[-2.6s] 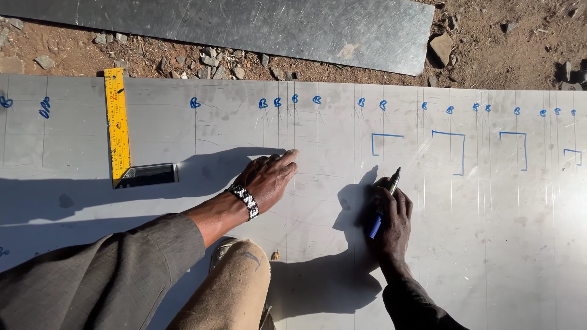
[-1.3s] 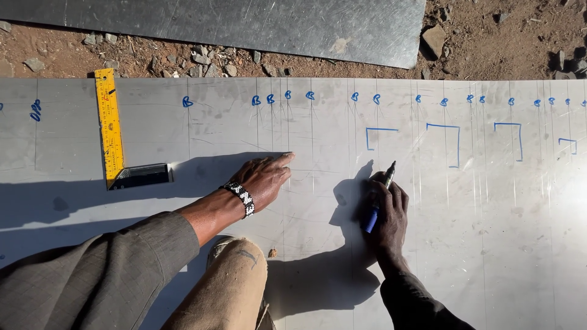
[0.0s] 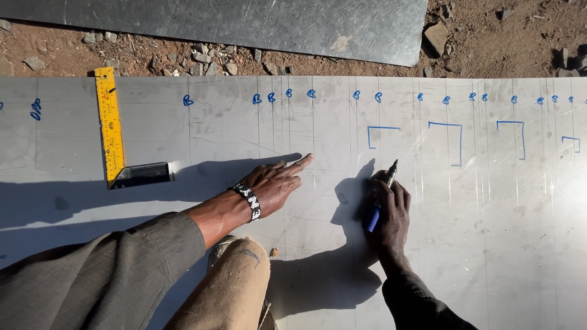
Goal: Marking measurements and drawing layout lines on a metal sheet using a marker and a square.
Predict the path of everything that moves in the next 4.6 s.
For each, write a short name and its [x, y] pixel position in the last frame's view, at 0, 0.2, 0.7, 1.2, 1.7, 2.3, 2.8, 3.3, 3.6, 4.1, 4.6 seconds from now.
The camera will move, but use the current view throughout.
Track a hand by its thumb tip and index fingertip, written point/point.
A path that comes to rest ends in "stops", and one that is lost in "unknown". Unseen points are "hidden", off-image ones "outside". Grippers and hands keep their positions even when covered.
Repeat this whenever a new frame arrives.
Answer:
left hand: [286, 184]/[284, 190] [283, 181]/[285, 186] [284, 184]/[286, 187] [285, 184]/[288, 187] [288, 184]/[292, 185] [285, 183]/[289, 184] [284, 185]/[287, 182] [276, 183]/[285, 177] [273, 179]/[281, 173] [272, 182]/[275, 185] [272, 179]/[271, 186]

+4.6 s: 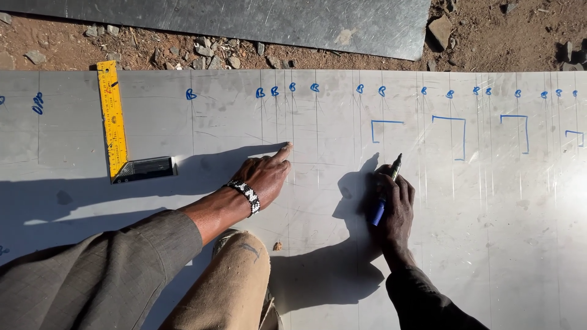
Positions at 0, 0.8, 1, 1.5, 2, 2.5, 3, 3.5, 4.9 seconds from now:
blue marker pen: [388, 189] [387, 195] [386, 199] [346, 194] [315, 178] [347, 179] [346, 192] [345, 200] [323, 210]
blue marker cap: [379, 214] [376, 218] [376, 220] [349, 215] [321, 194] [351, 194] [351, 210] [350, 219] [322, 234]
left hand: [276, 172]/[275, 180] [240, 176]/[247, 163] [226, 192]/[231, 177] [237, 188]/[241, 185] [232, 192]/[238, 184] [233, 189]/[237, 186] [232, 192]/[238, 187] [230, 193]/[239, 189] [170, 187]/[185, 172]
right hand: [372, 199]/[378, 178] [367, 203]/[376, 183] [364, 205]/[375, 185] [327, 186]/[337, 178] [296, 165]/[302, 155] [333, 166]/[337, 154] [333, 183]/[337, 170] [332, 190]/[336, 178] [316, 213]/[318, 189]

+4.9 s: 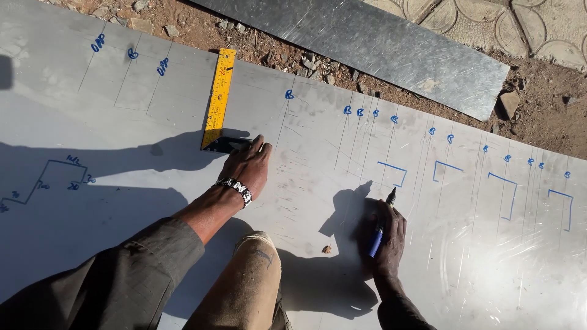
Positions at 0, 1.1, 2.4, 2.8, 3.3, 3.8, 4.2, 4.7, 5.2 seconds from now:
blue marker pen: [382, 223] [390, 263] outside hidden hidden hidden hidden outside outside
blue marker cap: [376, 244] [379, 284] outside hidden hidden hidden hidden outside outside
left hand: [250, 164]/[266, 155] [278, 165]/[296, 158] outside outside outside outside outside outside outside
right hand: [375, 224]/[382, 202] [379, 266]/[392, 242] outside unknown

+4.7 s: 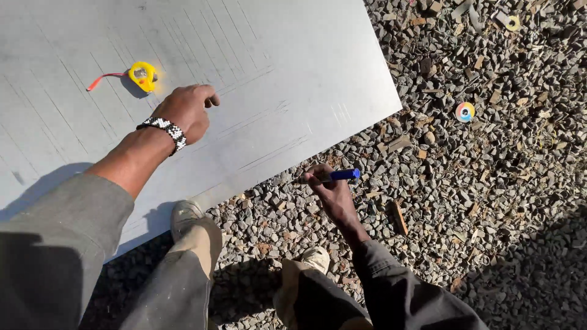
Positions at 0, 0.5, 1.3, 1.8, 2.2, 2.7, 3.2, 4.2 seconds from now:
blue marker pen: [328, 177] [319, 118] [274, 128] [227, 142] [238, 119] [243, 126] [245, 136] [284, 92]
blue marker cap: [347, 174] [331, 116] [282, 138] [236, 150] [245, 110] [231, 110] [227, 119] [198, 103]
left hand: [197, 112]/[213, 108] [200, 158]/[212, 153] [139, 148]/[149, 142] [88, 184]/[97, 171] [148, 136]/[159, 139] [239, 105]/[237, 113] [235, 113]/[230, 121] [198, 92]/[195, 114]
right hand: [305, 176]/[306, 176] [300, 121]/[304, 119] [257, 125]/[252, 125] [213, 151]/[208, 139] [221, 135]/[221, 134] [237, 148]/[236, 135] [227, 135]/[239, 142] [277, 93]/[284, 89]

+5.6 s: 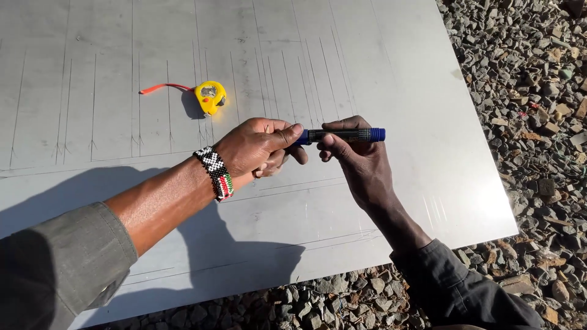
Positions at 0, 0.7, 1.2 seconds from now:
blue marker pen: [341, 136] [250, 100] [222, 80]
blue marker cap: [301, 137] [247, 77] [220, 60]
left hand: [302, 127]/[304, 144] [200, 131]/[206, 125] [132, 100]/[137, 94]
right hand: [326, 137]/[327, 127] [257, 117]/[236, 89] [251, 91]/[233, 58]

